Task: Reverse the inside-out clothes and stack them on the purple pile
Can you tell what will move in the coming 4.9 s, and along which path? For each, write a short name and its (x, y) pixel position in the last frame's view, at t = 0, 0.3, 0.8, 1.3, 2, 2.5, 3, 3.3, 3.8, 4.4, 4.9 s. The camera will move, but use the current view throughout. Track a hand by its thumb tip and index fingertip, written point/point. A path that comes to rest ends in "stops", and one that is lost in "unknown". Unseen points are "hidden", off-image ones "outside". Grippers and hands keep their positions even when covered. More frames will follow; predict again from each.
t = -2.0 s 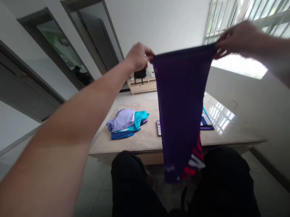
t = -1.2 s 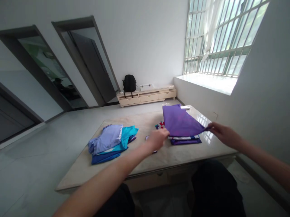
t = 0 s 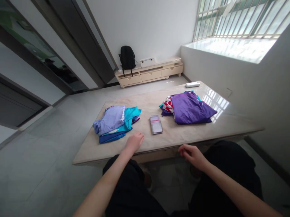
lavender T-shirt: (111, 119) (111, 119) (111, 119) (111, 119) (109, 121) (158, 150) (187, 177) (181, 177) (173, 162) (172, 154) (171, 154)
left hand: (144, 138)/(145, 139) (127, 134)/(125, 128) (123, 127)/(118, 123) (117, 122)/(115, 119) (122, 123)/(120, 124) (128, 152)/(140, 145) (141, 144)/(141, 140) (157, 154)/(158, 149) (168, 164)/(173, 161) (161, 161)/(165, 160) (155, 155)/(159, 150)
right hand: (185, 154)/(179, 156) (180, 165)/(175, 162) (180, 165)/(176, 162) (171, 166)/(167, 163) (171, 166)/(166, 163) unknown

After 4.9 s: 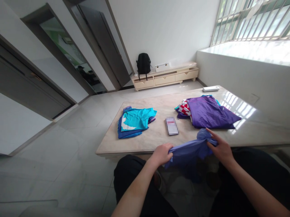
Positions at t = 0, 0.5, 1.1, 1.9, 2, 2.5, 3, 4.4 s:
lavender T-shirt: (189, 154) (190, 152) (189, 154) (181, 168) (180, 168) (181, 163) (183, 162) (187, 167)
left hand: (172, 153)/(176, 149) (169, 149)/(174, 149) (173, 145)/(172, 141) (187, 153)/(189, 149) (183, 152)/(186, 149) (171, 149)/(171, 143) (170, 153)/(167, 138) (180, 155)/(179, 159)
right hand: (206, 140)/(207, 128) (210, 138)/(207, 129) (211, 139)/(207, 137) unknown

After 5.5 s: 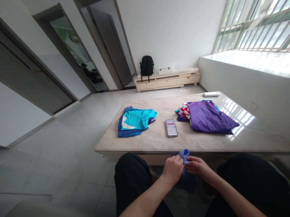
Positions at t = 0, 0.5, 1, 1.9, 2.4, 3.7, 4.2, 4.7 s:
lavender T-shirt: (185, 169) (184, 169) (184, 170) (195, 183) (190, 176) (228, 177) (229, 145) (268, 1)
left hand: (184, 166)/(184, 165) (183, 157)/(182, 158) (178, 153)/(179, 153) (179, 153)/(183, 150) (178, 153)/(180, 148) (180, 187)/(184, 183) (181, 138)/(181, 139) (190, 53)/(188, 56)
right hand: (187, 162)/(185, 159) (188, 157)/(186, 151) (188, 158)/(186, 156) (199, 165)/(197, 157) (198, 164)/(190, 152) unknown

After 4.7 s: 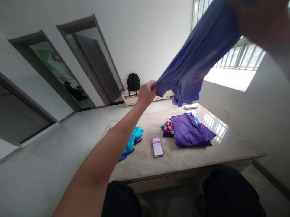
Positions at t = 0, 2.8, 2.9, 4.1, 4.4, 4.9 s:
lavender T-shirt: (199, 57) (179, 133) stops
turquoise T-shirt: (135, 137) (164, 191) (160, 200) outside outside outside
left hand: (158, 85)/(159, 86) (151, 176)/(149, 175) (154, 185)/(152, 185) (169, 214)/outside (153, 195)/(155, 206) (144, 203)/(144, 186)
right hand: outside/(249, 2) (172, 178)/(165, 177) unknown

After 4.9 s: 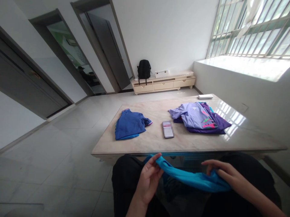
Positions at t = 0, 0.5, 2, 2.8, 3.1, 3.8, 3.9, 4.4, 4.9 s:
turquoise T-shirt: (190, 180) (185, 179) (188, 178) (187, 178) (184, 188) (190, 189) (191, 191) (188, 186) (190, 187)
left hand: (159, 166)/(159, 154) (162, 166)/(162, 167) (165, 178)/(164, 170) (169, 172)/(165, 172) (184, 177)/(184, 175) (184, 190)/(189, 188) (184, 191)/(189, 188) (176, 179)/(172, 159) (182, 184)/(181, 170)
right hand: (213, 168)/(204, 164) (202, 176)/(204, 178) (209, 167)/(203, 156) (202, 170)/(206, 172) (185, 180)/(187, 180) (199, 186)/(192, 157) (198, 193)/(189, 169) (195, 181)/(192, 181) (193, 187)/(192, 188)

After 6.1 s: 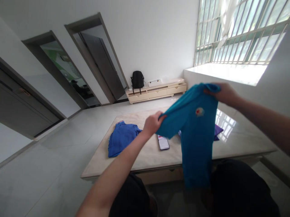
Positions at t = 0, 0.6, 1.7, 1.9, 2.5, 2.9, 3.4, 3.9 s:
dark blue polo shirt: (122, 137) (122, 137) (122, 137) (122, 137) (126, 137) (127, 137) (127, 136) (130, 136)
right hand: (205, 89)/(207, 89) (220, 125)/(220, 123) (191, 141)/(188, 141) (178, 151)/(175, 152) (169, 161)/(167, 163) (168, 171)/(164, 171) (168, 171)/(163, 170) (174, 166)/(170, 167)

